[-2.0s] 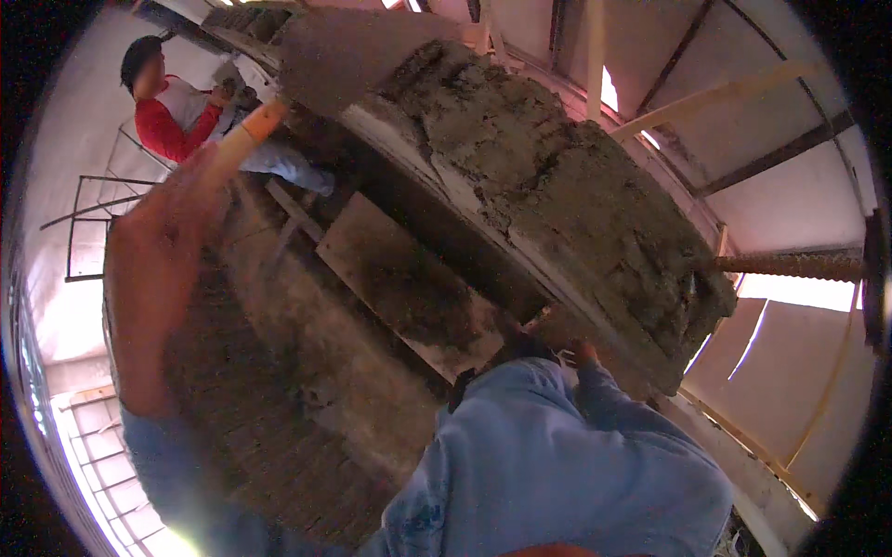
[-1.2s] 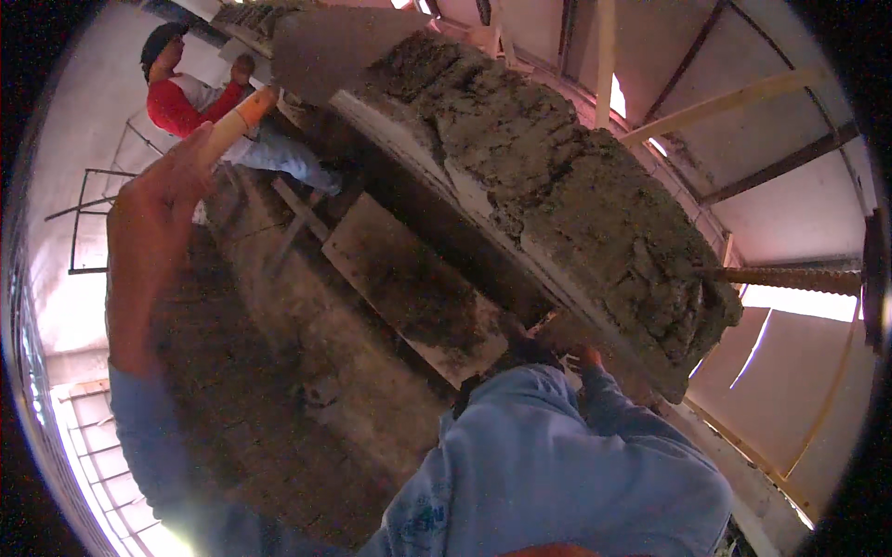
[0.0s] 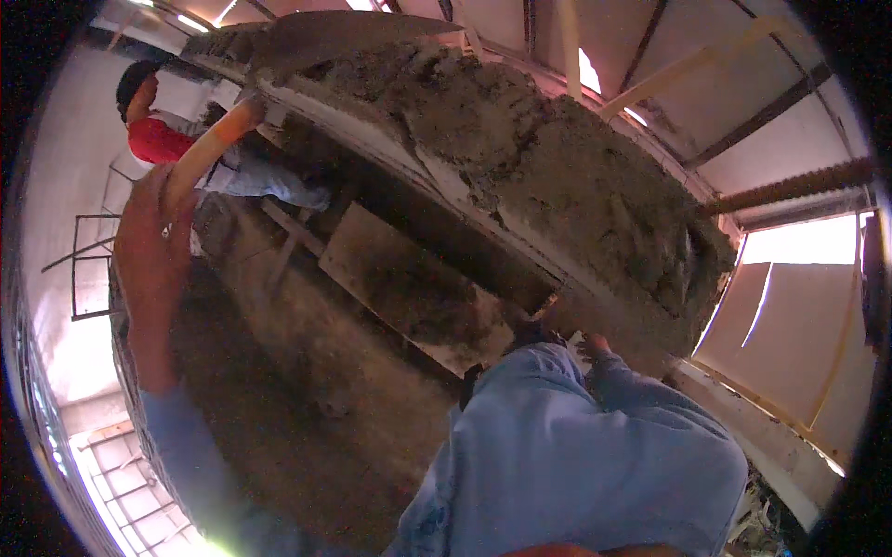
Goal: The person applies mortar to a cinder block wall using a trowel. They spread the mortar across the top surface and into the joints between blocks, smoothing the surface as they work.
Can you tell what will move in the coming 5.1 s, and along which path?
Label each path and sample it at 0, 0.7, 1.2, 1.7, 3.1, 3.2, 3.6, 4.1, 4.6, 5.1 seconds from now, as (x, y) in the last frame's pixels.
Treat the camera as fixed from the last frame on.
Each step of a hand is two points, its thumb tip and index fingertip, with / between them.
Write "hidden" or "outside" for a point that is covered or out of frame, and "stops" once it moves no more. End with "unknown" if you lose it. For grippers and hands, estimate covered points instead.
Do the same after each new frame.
steel trowel with orange-banded wooden handle: (279, 72) (361, 91) (422, 151) (355, 149) (598, 391) (574, 444) (596, 425) (429, 234) (502, 401) (690, 465)
left hand: (188, 189)/(172, 157) (292, 228)/(274, 177) (334, 296)/(319, 253) (295, 295)/(271, 247) (444, 467)/(428, 438) (431, 498)/(410, 474) (488, 460)/(463, 414) (317, 305)/(316, 250) (395, 458)/(390, 415) outside
right hand: (583, 335)/(579, 335) (588, 341)/(580, 342) (573, 338)/(567, 336) (566, 338)/(560, 337) (556, 374)/(557, 371) (557, 378)/(559, 375) (553, 396)/(558, 383) (583, 432)/(587, 425) (590, 331)/(588, 317) (644, 317)/(645, 315)

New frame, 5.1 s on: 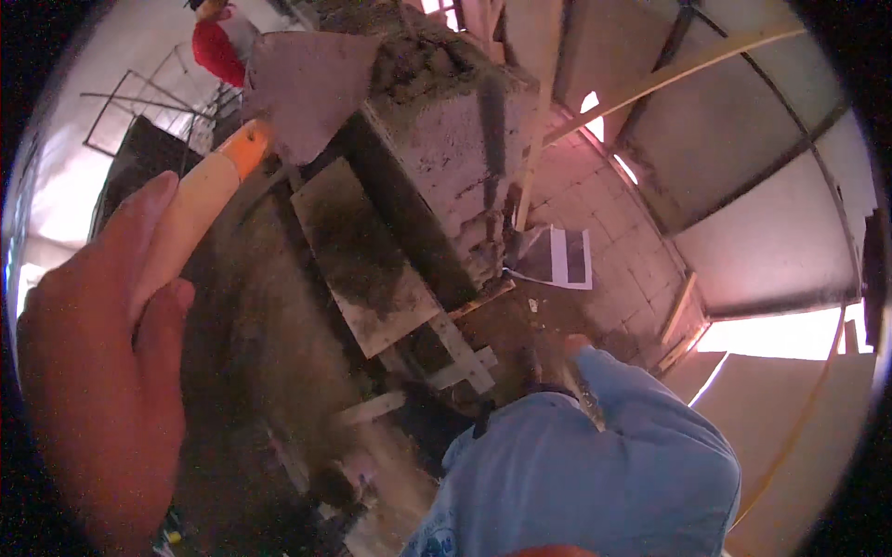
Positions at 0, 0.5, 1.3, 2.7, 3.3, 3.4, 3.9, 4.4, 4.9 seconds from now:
steel trowel with orange-banded wooden handle: (286, 114) (278, 60) (271, 40) (325, 3) (319, 16) (338, 15) (296, 36) (290, 36) (388, 112)
left hand: (146, 285)/(146, 195) (96, 343)/(73, 257) (197, 150)/(183, 146) (271, 60)/(269, 96) (266, 74)/(264, 113) (265, 73)/(264, 112) (249, 85)/(256, 120) (243, 112)/(246, 144) (347, 184)/(335, 212)
right hand: (563, 345)/(566, 345) (569, 342)/(570, 340) (607, 350)/(605, 345) (583, 367)/(584, 362) (586, 379)/(589, 373) (582, 375)/(584, 370) (594, 371)/(590, 368) (588, 380)/(592, 374) (581, 363)/(579, 357)

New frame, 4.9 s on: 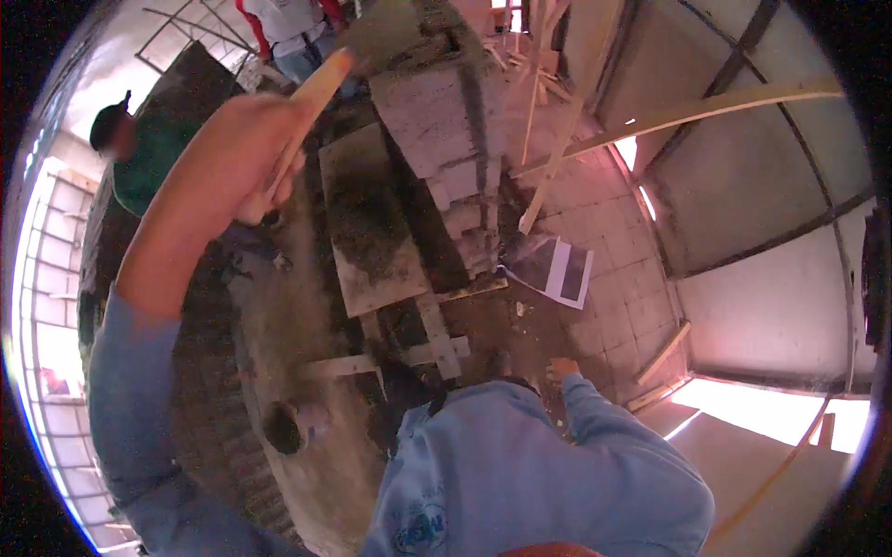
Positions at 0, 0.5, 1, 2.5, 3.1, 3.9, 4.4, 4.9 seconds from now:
steel trowel with orange-banded wooden handle: (355, 50) (304, 62) (288, 65) (283, 82) (355, 110) (311, 204) (326, 235) (401, 227)
left hand: (308, 92)/(305, 119) (221, 169)/(212, 138) (174, 153)/(181, 110) (259, 149)/(254, 147) (354, 144)/(360, 154) (304, 232)/(304, 237) (335, 258)/(336, 259) (404, 245)/(411, 254)
right hand: (547, 369)/(547, 363) (556, 382)/(557, 376) (530, 383)/(532, 381) (541, 349)/(545, 351) (467, 464)/(475, 465) (485, 357)/(495, 346) (418, 291)/(424, 290) (392, 289)/(399, 289)

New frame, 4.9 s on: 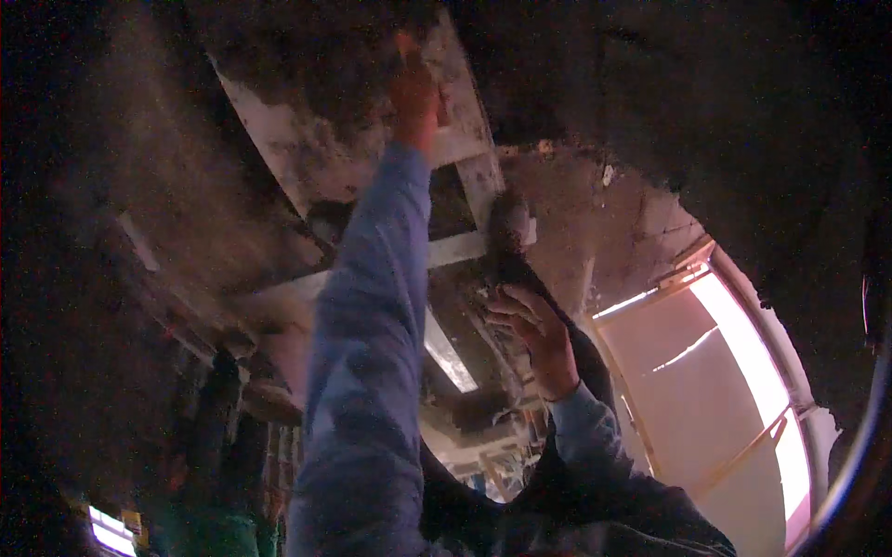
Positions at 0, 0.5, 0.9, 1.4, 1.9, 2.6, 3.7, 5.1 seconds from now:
steel trowel with orange-banded wooden handle: (401, 35) (400, 159) (342, 121) (325, 113) (391, 222) (292, 115) (324, 69) (383, 220)
left hand: (421, 86)/(436, 104) (417, 184)/(419, 198) (390, 162)/(366, 155) (377, 161)/(349, 150) (424, 274)/(412, 258) (337, 197)/(319, 187) (336, 80)/(362, 96) (417, 290)/(412, 273)
right hand: (509, 320)/(506, 292) (505, 332)/(493, 317) (486, 338)/(477, 320) (487, 347)/(476, 332) (486, 335)/(477, 325) (486, 346)/(476, 327) (483, 337)/(474, 321) (474, 335)/(474, 317)

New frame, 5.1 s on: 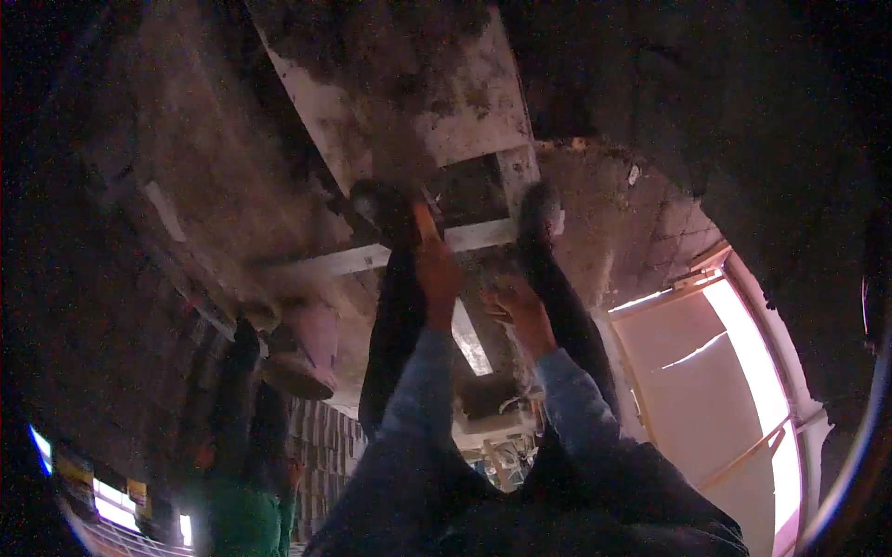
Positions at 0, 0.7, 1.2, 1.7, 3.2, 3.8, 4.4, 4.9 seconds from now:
steel trowel with orange-banded wooden handle: (410, 184) (298, 59) (306, 68) (369, 92) hidden hidden hidden hidden
left hand: (440, 253)/(436, 237) (366, 125)/(333, 118) (366, 126)/(344, 113) (398, 128)/(382, 121) unknown

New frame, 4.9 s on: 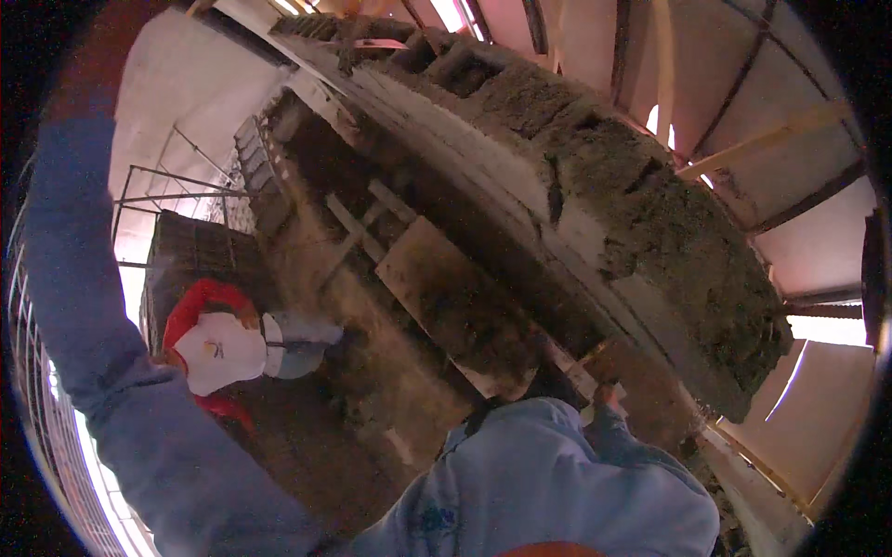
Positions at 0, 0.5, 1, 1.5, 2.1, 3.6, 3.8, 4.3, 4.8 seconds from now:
steel trowel with orange-banded wooden handle: (317, 65) (305, 123) (299, 89) (305, 184) (314, 238) (332, 27) (323, 31) (300, 17) (316, 38)
left hand: outside (287, 129)/(286, 125) (314, 63)/(307, 71) (291, 170)/(288, 167) (303, 310)/(312, 302) (284, 31)/(287, 16) (275, 34)/(277, 19) (257, 36)/(259, 21) (296, 46)/(304, 29)
right hand: (594, 386)/(601, 386) (592, 393)/(598, 393) (593, 374)/(596, 374) (615, 372)/(608, 373) (548, 322)/(551, 318) (432, 269)/(436, 268) (407, 294)/(411, 299) (405, 289)/(414, 292) (409, 230)/(418, 232)

